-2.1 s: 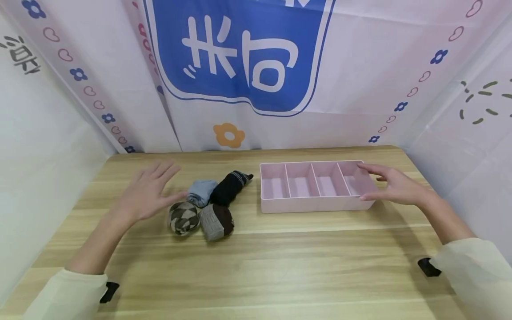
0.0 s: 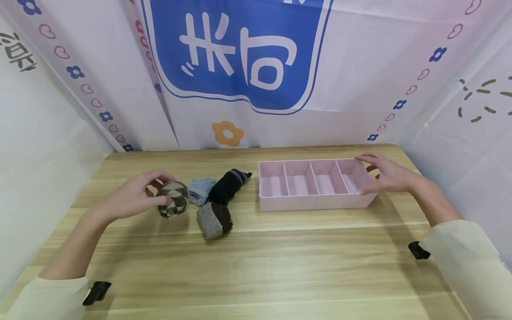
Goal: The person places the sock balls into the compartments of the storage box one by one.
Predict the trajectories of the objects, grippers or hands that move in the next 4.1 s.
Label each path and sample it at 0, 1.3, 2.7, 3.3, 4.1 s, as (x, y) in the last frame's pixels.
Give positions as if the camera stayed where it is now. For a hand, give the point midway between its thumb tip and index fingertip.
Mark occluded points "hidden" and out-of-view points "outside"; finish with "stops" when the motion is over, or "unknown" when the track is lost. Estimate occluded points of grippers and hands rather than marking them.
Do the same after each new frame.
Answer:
argyle patterned sock ball: (172, 199) (238, 170) (305, 165) (318, 167) (329, 166)
left hand: (168, 190) (232, 161) (299, 158) (312, 161) (322, 159)

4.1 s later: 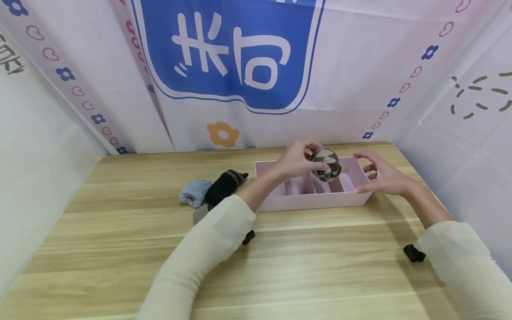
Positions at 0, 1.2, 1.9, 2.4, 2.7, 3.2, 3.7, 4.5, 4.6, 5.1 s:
argyle patterned sock ball: (325, 165) (348, 165) (353, 174) (352, 177) stops
left hand: (317, 159) (342, 158) (347, 172) (347, 178) (346, 176) (313, 165) (259, 162) (213, 181) (212, 182) (219, 184)

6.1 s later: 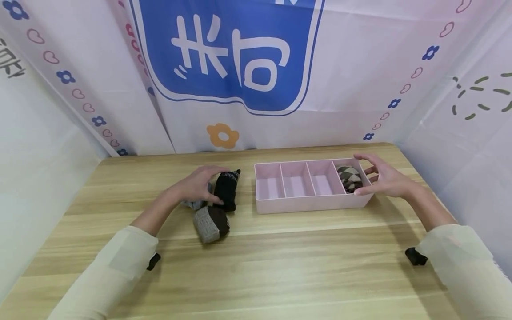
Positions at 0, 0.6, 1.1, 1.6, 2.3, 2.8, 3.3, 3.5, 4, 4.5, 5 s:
black rolled sock with striped cuff: (226, 190) (226, 189) (228, 185) (230, 179) (233, 173) (242, 169) (253, 166) (257, 166) (269, 168) (283, 168) (293, 168)
left hand: (221, 185) (221, 184) (222, 179) (222, 174) (225, 167) (233, 164) (243, 161) (248, 161) (259, 162) (273, 162) (283, 162)

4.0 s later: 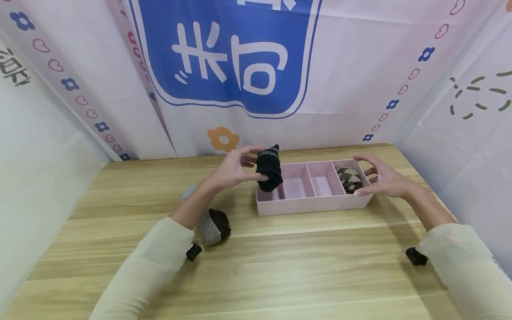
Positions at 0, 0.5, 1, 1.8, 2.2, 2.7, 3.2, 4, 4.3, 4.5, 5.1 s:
black rolled sock with striped cuff: (269, 170) (282, 169) (293, 169) (307, 172) (316, 173) (323, 176) (325, 178) stops
left hand: (259, 164) (273, 163) (283, 164) (298, 165) (306, 166) (314, 169) (318, 175) (315, 180) (314, 184) (317, 182) (318, 180)

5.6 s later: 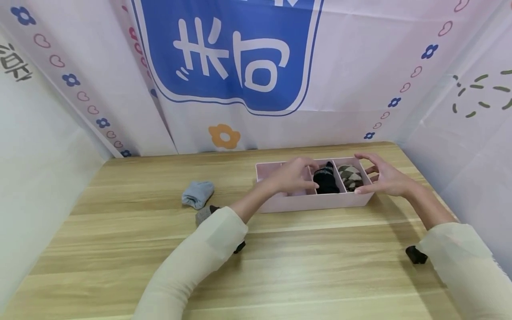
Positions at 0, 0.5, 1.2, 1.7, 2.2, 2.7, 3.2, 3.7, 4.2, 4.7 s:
left hand: (311, 176) (283, 171) (241, 171) (224, 174) (210, 177) (195, 179) (190, 178) (191, 182) (189, 188) (191, 189)

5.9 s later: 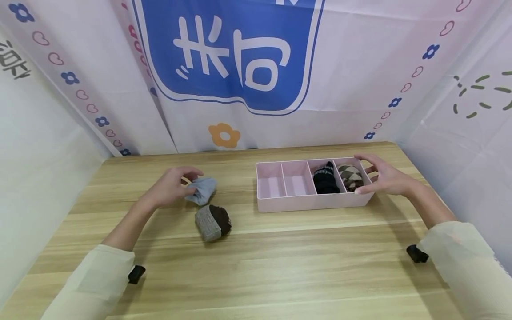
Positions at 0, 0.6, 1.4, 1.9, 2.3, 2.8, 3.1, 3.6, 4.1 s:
light blue sock ball: (201, 190) (211, 187) (227, 181) (234, 177) (244, 175) (256, 171) (264, 171) (274, 171) (282, 171)
left hand: (193, 182) (203, 179) (217, 174) (223, 171) (233, 167) (245, 165) (254, 165) (264, 166) (272, 166)

